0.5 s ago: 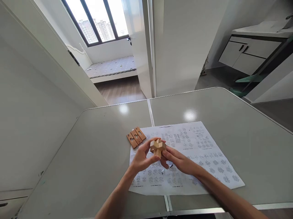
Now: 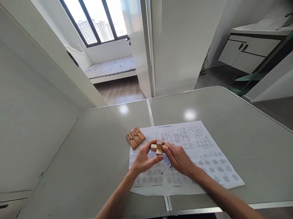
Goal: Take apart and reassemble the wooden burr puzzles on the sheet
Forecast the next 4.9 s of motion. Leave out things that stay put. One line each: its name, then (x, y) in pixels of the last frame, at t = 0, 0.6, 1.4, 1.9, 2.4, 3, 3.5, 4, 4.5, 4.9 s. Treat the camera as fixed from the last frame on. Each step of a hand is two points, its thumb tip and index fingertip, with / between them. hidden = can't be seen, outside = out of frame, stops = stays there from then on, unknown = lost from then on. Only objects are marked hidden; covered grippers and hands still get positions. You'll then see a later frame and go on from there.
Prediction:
light wooden notched puzzle piece: (159, 149) (159, 148) (158, 154) (158, 154) (157, 154) (159, 156) (158, 143) (157, 145) (156, 141) (157, 144)
left hand: (164, 157)/(162, 143) (164, 156)/(161, 140) (163, 166)/(163, 143) (165, 165)/(163, 142) (166, 162)/(161, 140) (170, 163)/(161, 142) (159, 147)/(160, 139) (153, 142)/(160, 139) (154, 142)/(159, 136) (161, 152)/(157, 135)
right hand: (164, 147)/(164, 155) (163, 145)/(165, 156) (161, 160)/(167, 167) (160, 158)/(168, 166) (161, 154)/(167, 162) (164, 153)/(162, 156) (164, 149)/(161, 146) (162, 151)/(160, 147) (161, 150)/(160, 145) (163, 147)/(160, 143)

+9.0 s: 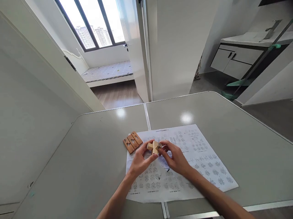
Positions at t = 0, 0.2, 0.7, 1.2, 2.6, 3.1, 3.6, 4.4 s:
right hand: (160, 149)/(158, 145) (160, 149)/(158, 146) (161, 150)/(157, 149) (161, 151)/(158, 150) (161, 152)/(160, 155) (160, 150)/(159, 152) (160, 150)/(158, 151) (162, 147)/(160, 145)

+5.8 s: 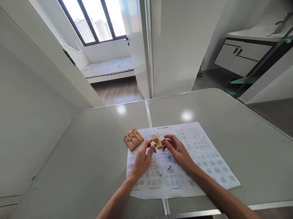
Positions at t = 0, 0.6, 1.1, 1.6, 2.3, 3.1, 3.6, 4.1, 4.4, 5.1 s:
light wooden notched puzzle piece: (158, 141) (161, 146) (164, 141) (162, 143) (163, 141) stops
light wooden notched puzzle piece: (154, 143) (155, 148) (150, 140) (154, 143) (158, 155) (157, 156) (158, 156) (159, 156) (159, 156) (159, 154)
light wooden notched puzzle piece: (163, 139) (165, 149) (155, 140) (159, 144) (155, 146) (154, 149) stops
left hand: (153, 145)/(156, 146) (156, 148)/(156, 152) (147, 141)/(150, 144) (152, 143)/(154, 146) (156, 148)/(155, 150) (155, 149)/(152, 151) stops
right hand: (164, 142)/(162, 140) (157, 154)/(156, 144) (160, 147)/(163, 134) (162, 147)/(160, 146) (160, 154)/(167, 160) (159, 151)/(166, 159) stops

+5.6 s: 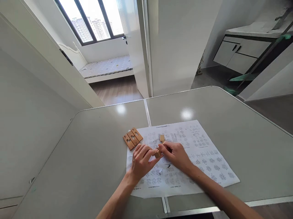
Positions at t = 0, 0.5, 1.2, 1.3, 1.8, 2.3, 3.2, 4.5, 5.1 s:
light wooden notched puzzle piece: (162, 139) (162, 139) (162, 139) (162, 139) (162, 139) (162, 139) (162, 139) (147, 148) (138, 149)
light wooden notched puzzle piece: (157, 155) (160, 156) (154, 147) (154, 146) (150, 145) (149, 147) (150, 145) (144, 150) (134, 147)
light wooden notched puzzle piece: (158, 148) (161, 142) (169, 146) (169, 146) (170, 128) (166, 136) (167, 142) (152, 147) (143, 150)
left hand: (160, 154)/(157, 155) (162, 157)/(159, 156) (152, 144)/(151, 143) (152, 144)/(152, 142) (146, 141)/(150, 136) (150, 142)/(149, 140) (153, 144)/(149, 140) (146, 148)/(149, 140) (155, 163)/(160, 172)
right hand: (158, 146)/(167, 156) (167, 135)/(175, 150) (171, 134)/(179, 149) (171, 134)/(179, 150) (176, 128)/(172, 136) (173, 130)/(172, 135) (166, 135)/(167, 135) (163, 140)/(162, 143) (162, 141)/(162, 145)

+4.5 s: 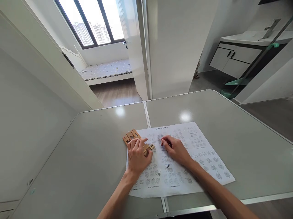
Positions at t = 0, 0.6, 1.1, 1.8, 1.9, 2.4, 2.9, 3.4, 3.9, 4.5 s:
light wooden notched puzzle piece: (147, 148) (139, 149) stops
light wooden notched puzzle piece: (145, 150) (135, 147) stops
light wooden notched puzzle piece: (152, 147) (143, 150) stops
left hand: (146, 149)/(148, 141) (154, 164)/(160, 172) (154, 163)/(159, 171) (153, 160)/(157, 169) (153, 161)/(157, 168) (153, 160)/(157, 168) (152, 159)/(156, 167) (145, 152)/(150, 161) (130, 143)/(135, 147) (131, 138)/(131, 133)
right hand: (162, 141)/(161, 144) (162, 142)/(161, 146) (159, 145)/(167, 155) (160, 145)/(167, 153) (160, 145)/(167, 153) (159, 145)/(166, 153) (159, 145)/(167, 153) (159, 145)/(166, 153) (158, 146)/(162, 152) (158, 146)/(162, 152)

